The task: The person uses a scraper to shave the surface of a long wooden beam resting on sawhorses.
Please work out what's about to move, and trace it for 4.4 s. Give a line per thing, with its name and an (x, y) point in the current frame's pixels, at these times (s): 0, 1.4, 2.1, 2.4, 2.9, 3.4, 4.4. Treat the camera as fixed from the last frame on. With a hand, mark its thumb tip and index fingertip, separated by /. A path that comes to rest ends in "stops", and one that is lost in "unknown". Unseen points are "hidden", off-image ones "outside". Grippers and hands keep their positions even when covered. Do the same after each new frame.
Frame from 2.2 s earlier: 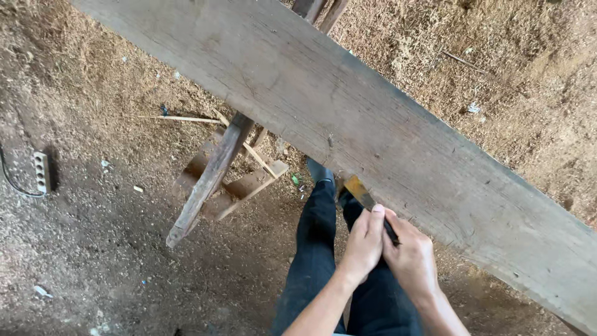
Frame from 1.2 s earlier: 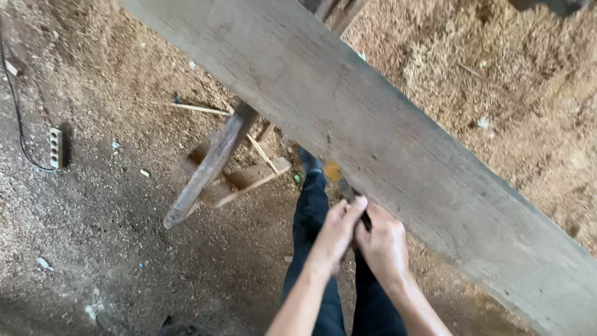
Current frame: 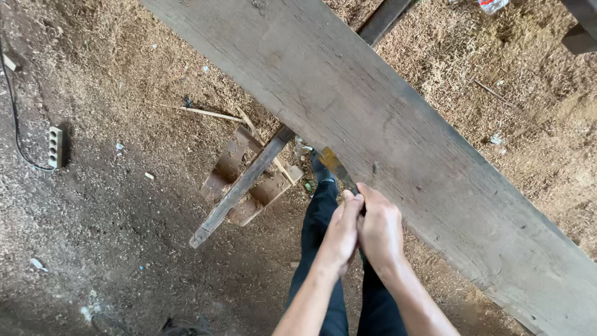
rusty scraper with black handle: (347, 180) (336, 169) (327, 162) (324, 161) (330, 168) (321, 156) (310, 143)
left hand: (360, 203)/(376, 208) (354, 193)/(368, 198) (344, 188)/(358, 194) (342, 187)/(356, 191) (346, 181)/(357, 190) (337, 171)/(348, 178) (325, 159)/(339, 162)
right hand: (360, 208)/(363, 186) (353, 194)/(353, 178) (346, 190)/(347, 169) (341, 184)/(344, 167) (331, 179)/(340, 166) (325, 172)/(330, 172) (313, 159)/(324, 149)

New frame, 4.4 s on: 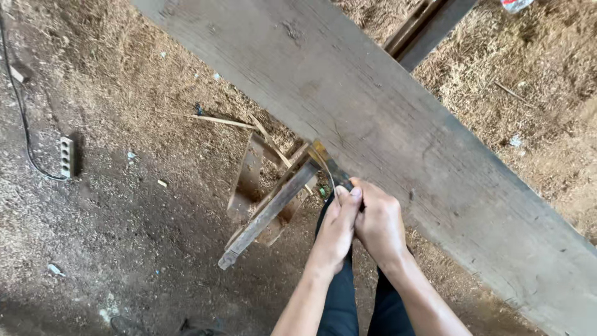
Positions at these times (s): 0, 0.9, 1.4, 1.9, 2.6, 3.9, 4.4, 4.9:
rusty scraper with black handle: (339, 175) (346, 183) (339, 177) (333, 191) (332, 189) (334, 198) (334, 196) (341, 192)
left hand: (355, 192)/(368, 193) (362, 199)/(373, 203) (356, 198)/(366, 211) (344, 199)/(360, 203) (348, 203)/(360, 217) (351, 215)/(354, 208) (341, 202)/(349, 204) (352, 205)/(361, 212)
right hand: (343, 193)/(353, 181) (346, 196)/(349, 192) (346, 197)/(347, 192) (337, 199)/(341, 202) (339, 204)/(340, 193) (343, 211)/(354, 188) (363, 196)/(367, 205) (372, 199)/(375, 210)

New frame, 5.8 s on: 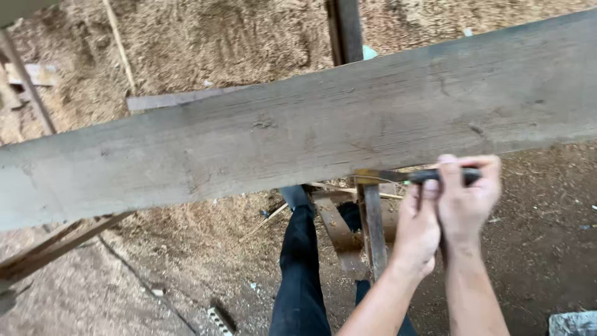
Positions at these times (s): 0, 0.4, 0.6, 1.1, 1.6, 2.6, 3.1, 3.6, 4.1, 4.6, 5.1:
rusty scraper with black handle: (414, 176) (412, 168) (413, 176) (410, 172) (420, 177) (412, 178) (379, 175) (378, 171) (380, 171) (384, 171) (366, 167)
left hand: (430, 182)/(441, 178) (428, 179)/(428, 164) (380, 170)/(414, 178) (350, 184)/(370, 193) (379, 169)/(389, 180) (428, 183)/(441, 183) (386, 182)/(403, 180) (380, 177)/(396, 174) (382, 180)/(396, 179) (384, 180)/(390, 176) (382, 182)/(388, 177)
right hand: (445, 155)/(459, 164) (436, 152)/(442, 150) (429, 174)/(429, 163) (419, 184)/(424, 172) (430, 184)/(439, 172) (428, 178)/(414, 164) (399, 186)/(387, 172) (398, 179)/(391, 168) (395, 179)/(391, 158) (393, 175)/(390, 162) (387, 177)/(387, 163)

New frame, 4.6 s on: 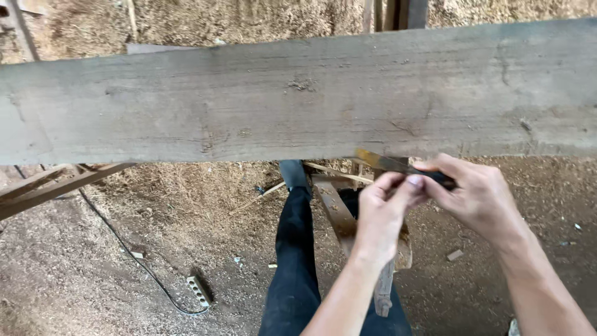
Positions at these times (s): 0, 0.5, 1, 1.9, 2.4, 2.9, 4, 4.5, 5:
rusty scraper with black handle: (406, 167) (387, 160) (391, 165) (395, 165) (373, 162) (378, 171) (372, 167) (378, 171) (378, 171)
left hand: (407, 177)/(413, 173) (404, 179)/(410, 174) (396, 183)/(403, 179) (402, 171)/(410, 170) (355, 155)/(371, 175) (349, 173)/(353, 185) (356, 178)/(367, 182) (369, 173)/(378, 178) (364, 174)/(375, 178)
right hand: (414, 173)/(411, 159) (408, 174)/(409, 159) (403, 179)/(404, 165) (400, 170)/(398, 153) (385, 180)/(393, 165) (386, 185)/(394, 171) (386, 182)/(392, 169) (388, 182)/(389, 173) (384, 179)/(389, 162)

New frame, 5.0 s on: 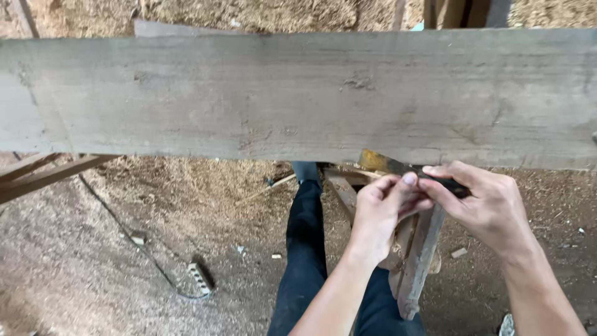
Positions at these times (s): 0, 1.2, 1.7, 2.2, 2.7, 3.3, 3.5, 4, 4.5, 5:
rusty scraper with black handle: (412, 172) (389, 168) (364, 191) (359, 176) (394, 174) (379, 177) (377, 170) (340, 171) (396, 176) (371, 155)
left hand: (396, 175)/(407, 179) (371, 172)/(382, 176) (343, 176)/(352, 185) (339, 172)/(350, 182) (425, 199)/(429, 198) (377, 180)/(411, 173) (370, 172)/(405, 169) (346, 171)/(378, 171) (393, 180)/(414, 189) (361, 155)/(380, 163)
right hand: (420, 181)/(425, 163) (400, 178)/(404, 165) (376, 211)/(382, 197) (372, 193)/(378, 176) (405, 188)/(406, 174) (399, 198)/(395, 180) (390, 187)/(386, 171) (367, 192)/(362, 175) (412, 194)/(410, 173) (387, 175)/(381, 153)

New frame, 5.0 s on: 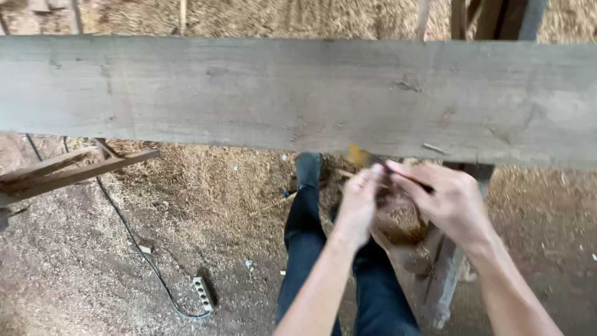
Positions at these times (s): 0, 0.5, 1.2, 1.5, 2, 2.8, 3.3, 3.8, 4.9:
rusty scraper with black handle: (387, 167) (385, 174) (370, 168) (341, 166) (339, 167) (374, 173) (398, 179) (388, 179) (398, 173)
left hand: (377, 167)/(395, 175) (373, 174)/(389, 179) (364, 171)/(381, 178) (338, 166)/(356, 169) (333, 168)/(352, 172) (364, 174)/(379, 176) (385, 173)/(398, 180) (377, 177)/(387, 183) (384, 194)/(395, 185)
right hand: (403, 185)/(397, 165) (394, 185)/(390, 165) (379, 186)/(375, 165) (356, 179)/(352, 161) (354, 186)/(351, 166) (386, 190)/(384, 166) (405, 188)/(405, 168) (401, 193)/(399, 172) (411, 193)/(408, 173)

